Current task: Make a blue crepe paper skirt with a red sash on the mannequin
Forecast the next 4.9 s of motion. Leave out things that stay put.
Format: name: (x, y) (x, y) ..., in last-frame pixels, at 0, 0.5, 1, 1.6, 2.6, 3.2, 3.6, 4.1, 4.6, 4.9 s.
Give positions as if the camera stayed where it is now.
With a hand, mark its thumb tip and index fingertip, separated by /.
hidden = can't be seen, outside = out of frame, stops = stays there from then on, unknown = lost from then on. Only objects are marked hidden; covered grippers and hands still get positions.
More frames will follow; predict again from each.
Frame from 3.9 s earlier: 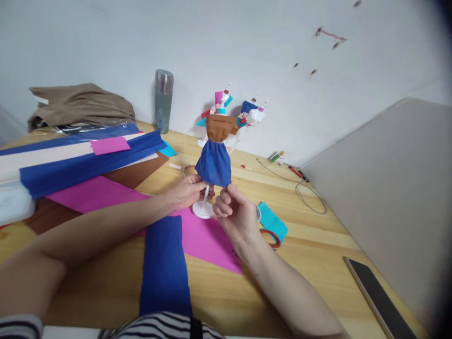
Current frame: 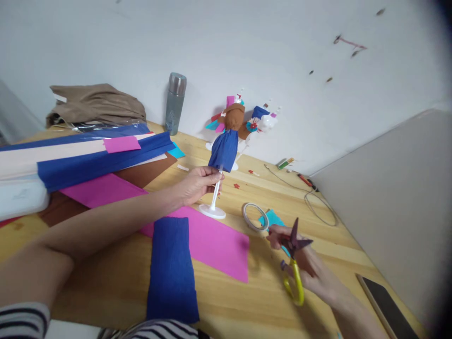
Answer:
small mannequin with brown top and blue paper skirt: (226, 149) (229, 148) (240, 149) (247, 157) (245, 164) (238, 159) (232, 162) (237, 163) stops
scissors with red and yellow handles: (273, 241) (277, 212) (268, 204) (274, 206) (272, 209) (275, 214) (282, 212) (268, 207) stops
left hand: (226, 175)/(219, 178) (225, 172)/(221, 176) (233, 176)/(224, 181) (234, 184)/(227, 185) (231, 187)/(226, 187) (229, 183)/(224, 187) (229, 181)/(223, 184) (235, 189)/(228, 189) (234, 193)/(227, 192) (233, 192)/(227, 192)

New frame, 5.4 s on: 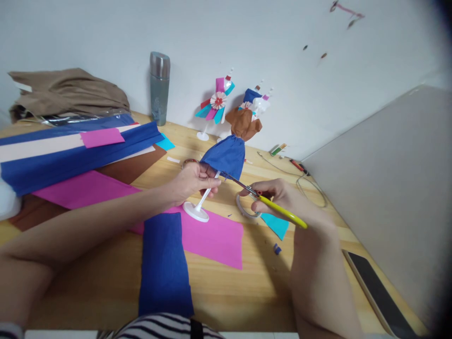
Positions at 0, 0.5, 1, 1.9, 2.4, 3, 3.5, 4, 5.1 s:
right hand: (245, 206)/(247, 209) (244, 205)/(238, 202) (247, 207)/(237, 204) (242, 210)/(244, 211) (252, 212)/(246, 208) (253, 212)/(237, 205) (253, 215)/(237, 207) (246, 214)/(233, 206) (246, 215)/(242, 210)

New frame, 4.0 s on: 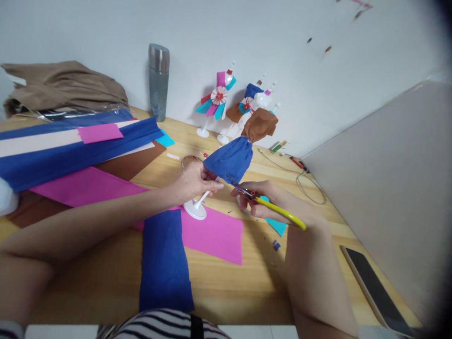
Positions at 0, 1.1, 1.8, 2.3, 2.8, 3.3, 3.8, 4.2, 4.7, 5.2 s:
right hand: (248, 210)/(234, 203) (248, 211)/(242, 207) (255, 220)/(246, 210) (249, 208)/(240, 206) (247, 208)/(240, 207) (242, 210)/(233, 201) (249, 212)/(233, 202) (250, 209)/(239, 204) (246, 209)/(235, 202) (245, 223)/(245, 213)

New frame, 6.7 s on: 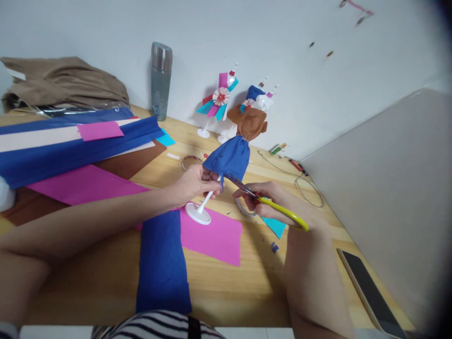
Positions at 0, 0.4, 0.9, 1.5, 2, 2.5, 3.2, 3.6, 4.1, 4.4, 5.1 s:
scissors with red and yellow handles: (262, 199) (263, 198) (262, 198) (266, 203) (272, 203) (274, 209) (267, 201) (267, 202) (268, 205) (270, 207) (264, 206)
right hand: (254, 209)/(234, 201) (250, 209)/(239, 206) (250, 214)/(255, 214) (253, 217)/(244, 209) (266, 217)/(253, 212) (268, 227)/(254, 216) (255, 214)/(248, 208) (256, 214)/(248, 209) (258, 217)/(247, 211) (259, 221)/(248, 211) (253, 222)/(244, 212)

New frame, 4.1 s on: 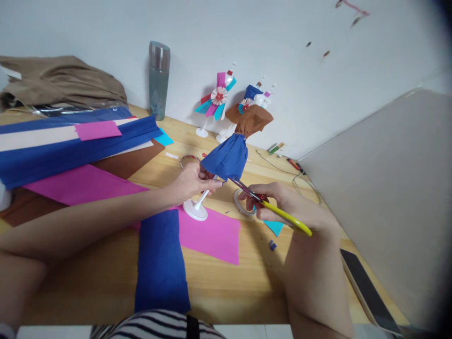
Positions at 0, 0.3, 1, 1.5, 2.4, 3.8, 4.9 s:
small mannequin with brown top and blue paper skirt: (228, 155) (228, 155) (230, 158) (230, 158) (232, 159) (234, 164) (230, 160)
right hand: (255, 215)/(245, 209) (257, 219)/(246, 210) (250, 220)/(242, 210) (256, 218)/(249, 213) (254, 220)/(246, 212) (247, 217)/(240, 209) (250, 219)/(259, 214)

